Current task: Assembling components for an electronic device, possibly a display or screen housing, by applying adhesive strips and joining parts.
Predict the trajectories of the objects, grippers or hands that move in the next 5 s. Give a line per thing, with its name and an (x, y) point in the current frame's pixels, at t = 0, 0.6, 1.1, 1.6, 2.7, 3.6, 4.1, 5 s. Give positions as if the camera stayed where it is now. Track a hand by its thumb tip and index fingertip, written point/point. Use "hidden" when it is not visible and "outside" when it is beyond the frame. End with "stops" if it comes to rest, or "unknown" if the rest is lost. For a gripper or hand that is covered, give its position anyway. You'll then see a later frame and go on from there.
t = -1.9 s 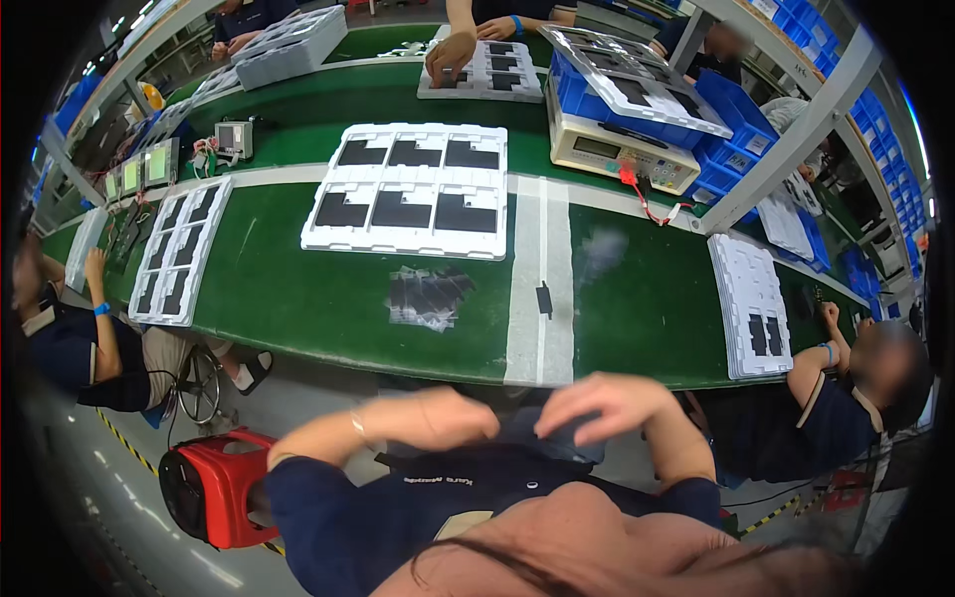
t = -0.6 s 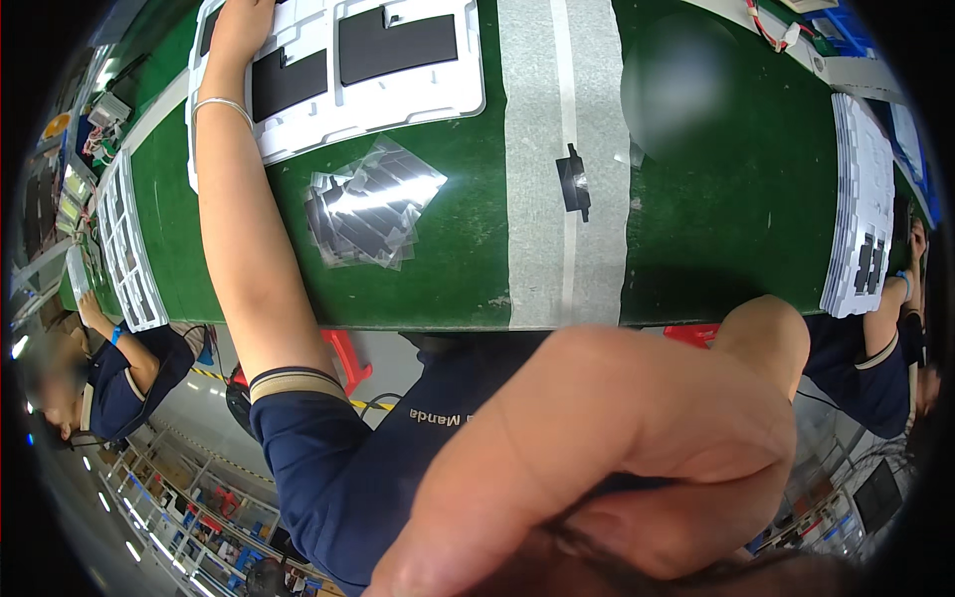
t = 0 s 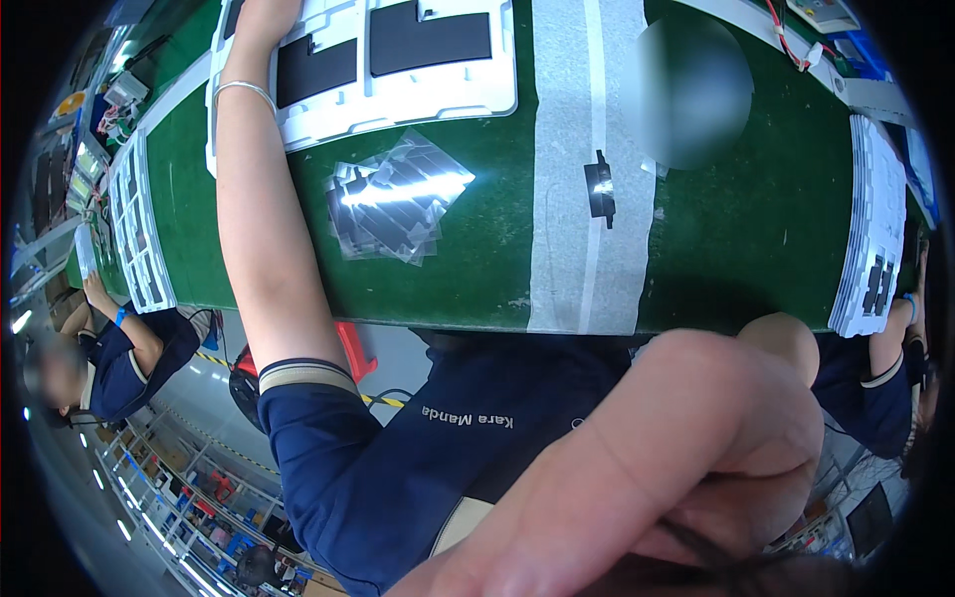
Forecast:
black L-shaped battery: hidden hidden outside hidden (586, 192) (593, 276) (593, 274) (605, 289)
left hand: outside outside outside outside (544, 187)/(557, 217) (583, 248)/(572, 269) (582, 257)/(556, 270) (564, 229)/(574, 270)
right hand: (739, 537)/(717, 556) (842, 461)/(863, 438) (630, 558)/(515, 496) (753, 524)/(760, 472) (627, 194)/(633, 171) (606, 202)/(603, 211) (596, 222)/(608, 222) (675, 235)/(557, 139)

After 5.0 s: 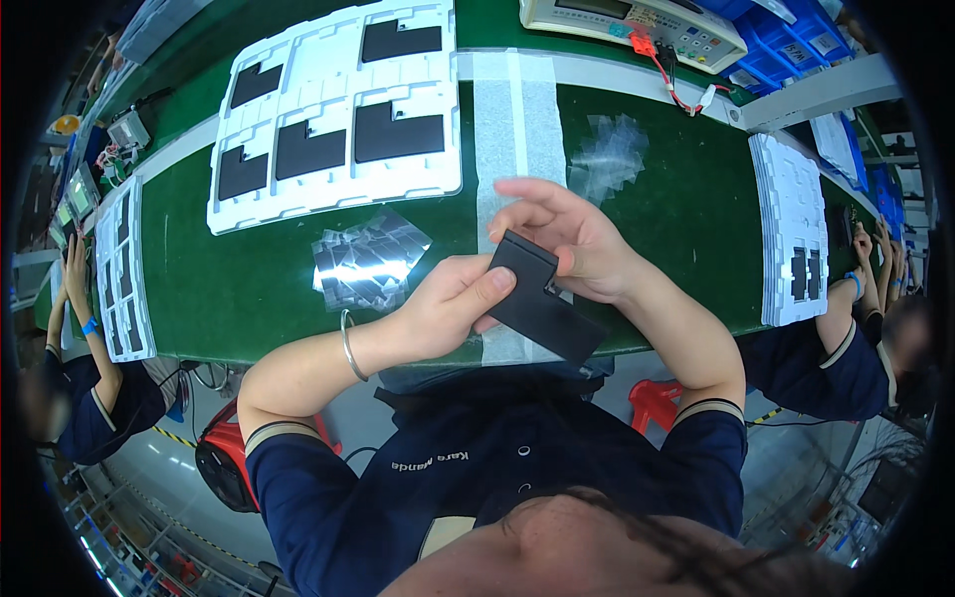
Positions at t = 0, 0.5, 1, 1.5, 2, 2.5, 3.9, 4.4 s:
black L-shaped battery: (539, 303) (537, 260) (540, 283) (538, 286) (538, 276) (520, 240) (590, 245) (591, 250)
left hand: (505, 267)/(517, 304) (515, 263)/(523, 282) (520, 278)/(522, 297) (518, 274)/(519, 298) (516, 273)/(520, 292) (479, 233)/(500, 246) (488, 325)/(508, 270) (483, 323)/(508, 273)
right hand: (578, 248)/(496, 203) (544, 216)/(530, 223) (532, 232)/(543, 248) (534, 239)/(551, 240) (529, 238)/(522, 228) (559, 248)/(542, 222) (595, 299)/(582, 207) (599, 307)/(577, 221)

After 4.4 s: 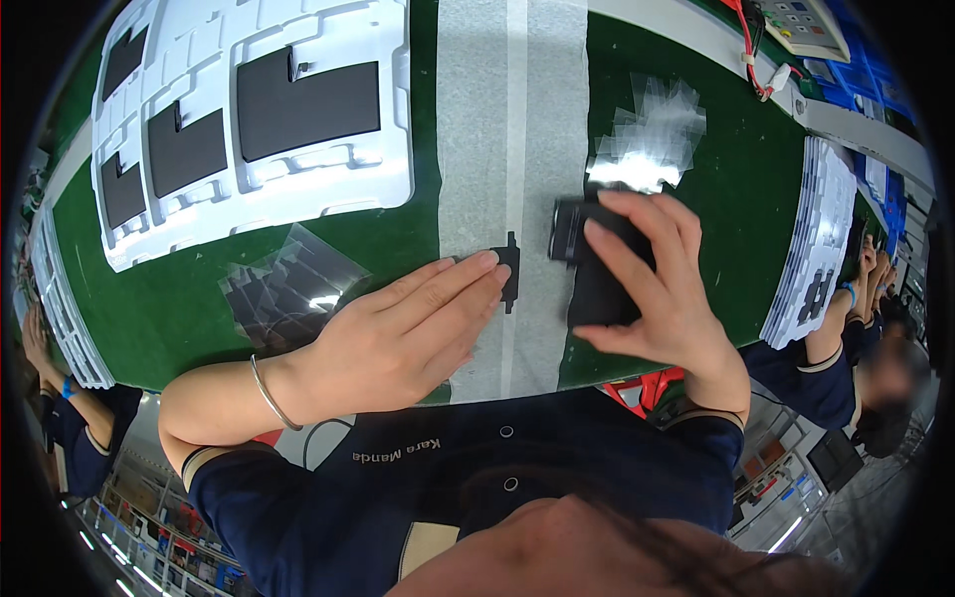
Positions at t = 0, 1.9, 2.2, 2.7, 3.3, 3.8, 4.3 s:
black L-shaped battery: (600, 266) (571, 306) (570, 304) (571, 305) (566, 300) (580, 358) (505, 401)
black adhesive strip: (509, 273) (514, 274) (515, 274) (513, 271) (512, 268) (546, 320) (536, 362)
right hand: (596, 330)/(591, 234) (577, 362)/(554, 281) (577, 361)/(553, 279) (577, 362)/(553, 281) (573, 363)/(546, 298) (581, 361)/(595, 336) (572, 366)/(600, 361)

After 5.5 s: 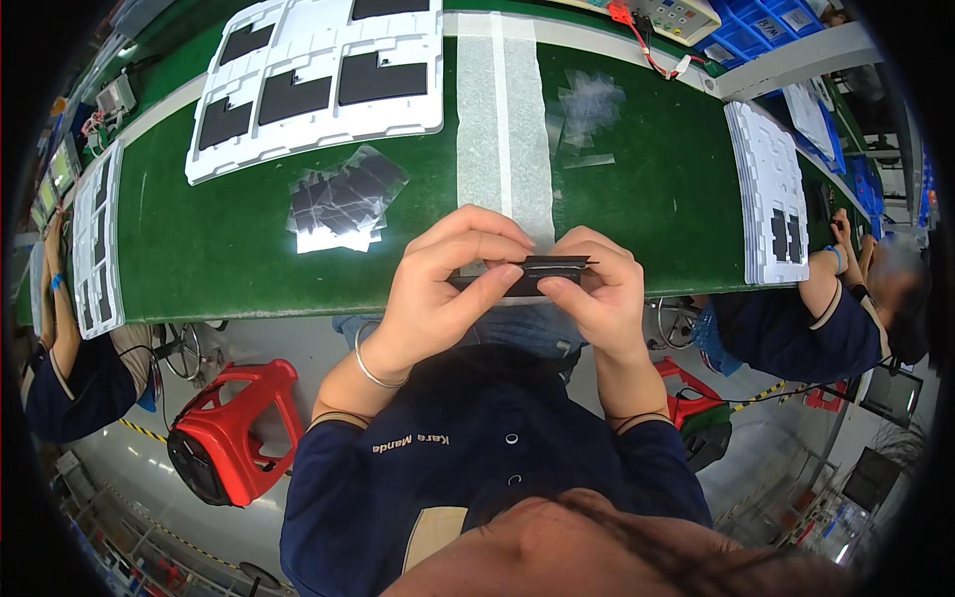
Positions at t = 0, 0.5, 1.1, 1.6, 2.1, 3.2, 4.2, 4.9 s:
black L-shaped battery: (516, 282) (521, 284) (524, 277) (532, 249) (536, 230) (524, 344) (509, 297) (487, 287)
black adhesive strip: (555, 261) (556, 271) (558, 270) (553, 262) (572, 221) (559, 322) (562, 263) (527, 256)
left hand: (514, 273)/(521, 259) (518, 274)/(526, 268) (520, 275)/(524, 270) (522, 255)/(518, 248) (550, 297)/(517, 195) (518, 345)/(513, 321) (462, 315)/(426, 207) (464, 273)/(477, 256)
right hand: (538, 285)/(543, 268) (540, 292)/(544, 274) (538, 286)/(544, 269) (528, 257)/(548, 244) (547, 238)/(560, 223) (570, 319)/(600, 312) (567, 270)/(571, 274) (525, 273)/(538, 250)

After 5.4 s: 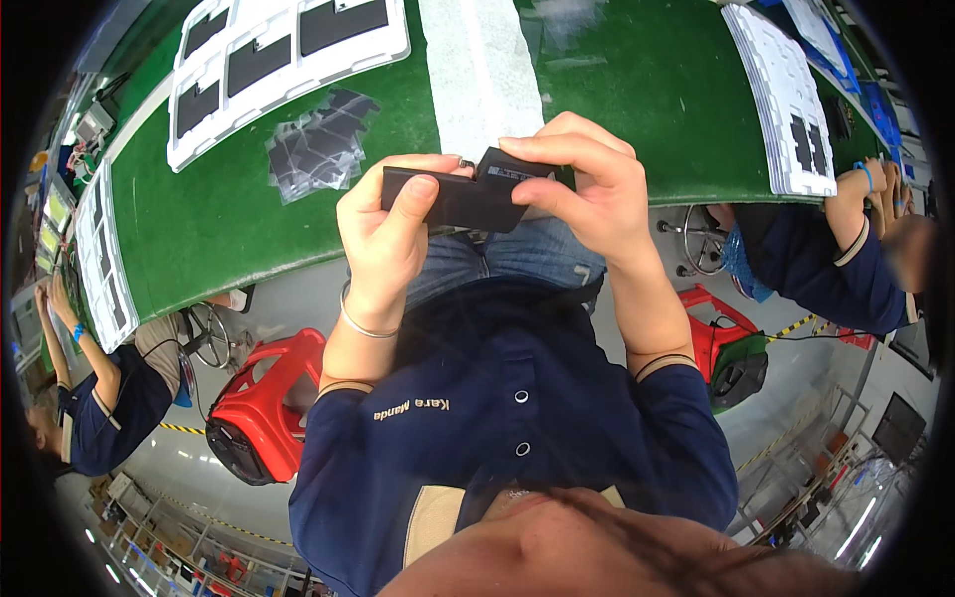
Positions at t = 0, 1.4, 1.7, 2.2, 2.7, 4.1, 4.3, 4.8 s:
black L-shaped battery: (463, 199) (445, 181) (445, 180) (452, 183) (368, 154) outside stops
black adhesive strip: (519, 155) (494, 135) (493, 134) hidden hidden hidden hidden hidden
clear sheet of black adhesive strips: (333, 130) (333, 130) (333, 130) (333, 130) (333, 130) (333, 130) (333, 130) (383, 118)
left hand: (424, 178)/(444, 159) (399, 165)/(419, 149) (402, 165)/(422, 149) (425, 173)/(437, 156) (371, 156)/(378, 123) (362, 45)/(367, 7) (332, 114)/(348, 90) (366, 98)/(355, 83)
right hand: (507, 197)/(506, 146) (530, 120)/(519, 147) (518, 138)/(516, 145) (498, 150)/(494, 148) (449, 121)/(451, 110) (477, 84)/(477, 83) (474, 86)/(475, 85) (457, 84)/(453, 67)

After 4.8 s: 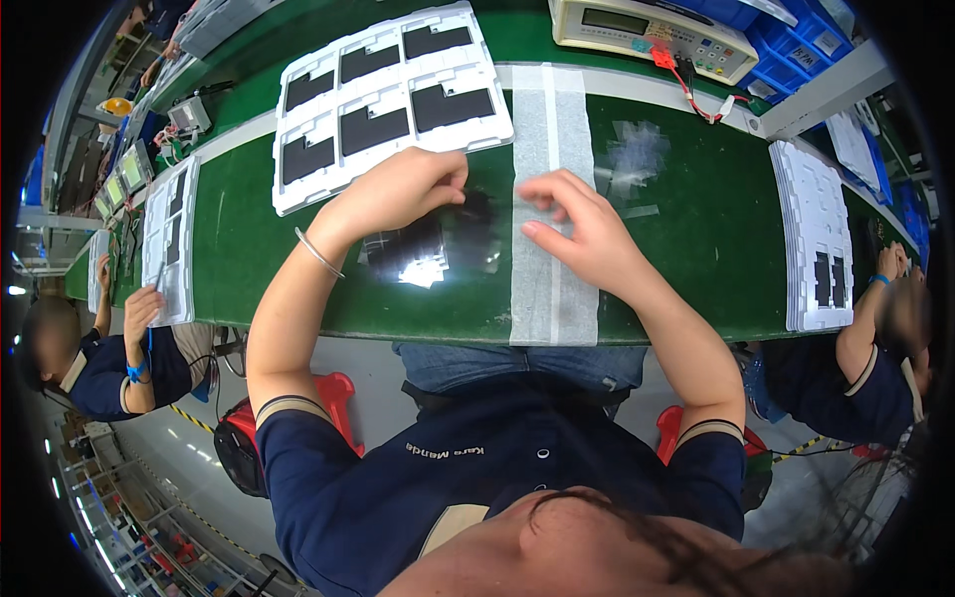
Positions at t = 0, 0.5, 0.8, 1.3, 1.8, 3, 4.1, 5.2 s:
black L-shaped battery: (307, 88) (307, 88) (307, 88) (307, 88) (307, 88) (304, 80) (544, 256) (550, 291)
clear sheet of black adhesive strips: (469, 231) (507, 219) (523, 260) (519, 263) (515, 239) (500, 230) stops
clear plastic cover film: hidden hidden (537, 253) (628, 156) (623, 153) (642, 142) stops
left hand: (455, 204)/(448, 189) (515, 209)/(513, 203) (534, 265)/(528, 258) (534, 265)/(537, 234) (527, 240)/(538, 200) (275, 73)/(273, 72) (516, 241)/(529, 273) (521, 260)/(539, 299)
right hand: (534, 217)/(533, 202) (541, 207)/(545, 203) (539, 256)/(551, 247) (617, 164)/(631, 147) (614, 177)/(622, 129) (590, 164)/(594, 141) (561, 220)/(551, 224) (577, 241)/(515, 220)

